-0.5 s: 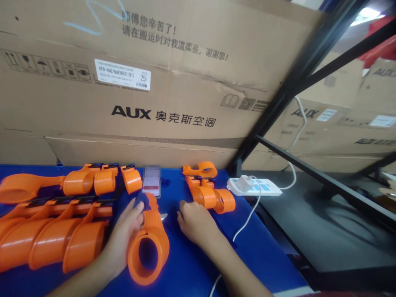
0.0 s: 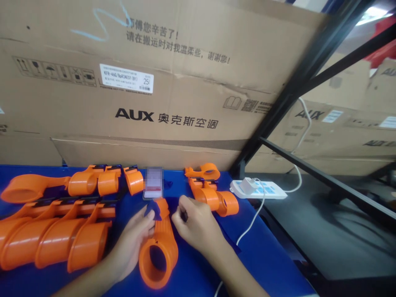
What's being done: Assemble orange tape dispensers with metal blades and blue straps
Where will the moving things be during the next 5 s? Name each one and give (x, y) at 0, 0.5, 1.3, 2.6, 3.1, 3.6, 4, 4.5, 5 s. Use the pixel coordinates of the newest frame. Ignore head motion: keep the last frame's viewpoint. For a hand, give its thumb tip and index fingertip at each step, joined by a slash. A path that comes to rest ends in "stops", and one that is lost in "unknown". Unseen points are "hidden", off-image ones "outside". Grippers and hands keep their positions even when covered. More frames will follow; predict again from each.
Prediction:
orange tape dispenser: (159, 245) (160, 238) (161, 226) (150, 215) (150, 214) (159, 230) (172, 199) (181, 188) (176, 189)
dark blue strap: (183, 214) (162, 205) (166, 210) (162, 219) (161, 217) (155, 208) (165, 189) hidden hidden
right hand: (180, 209)/(182, 216) (165, 212)/(167, 211) (169, 215)/(164, 201) (161, 237)/(159, 206) (162, 233)/(163, 197) (171, 208)/(161, 198) (178, 202)/(176, 189) (183, 188)/(182, 192) (181, 193)/(188, 172)

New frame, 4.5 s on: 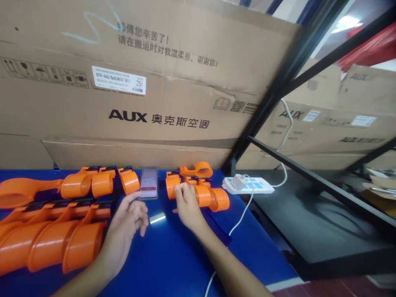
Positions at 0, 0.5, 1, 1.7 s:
left hand: (139, 202)/(140, 194) (143, 208)/(147, 199) (147, 210)/(150, 205) (150, 214)/(153, 211)
right hand: (177, 186)/(176, 190) (175, 190)/(181, 170) (175, 197)/(168, 180) (208, 170)/(206, 161)

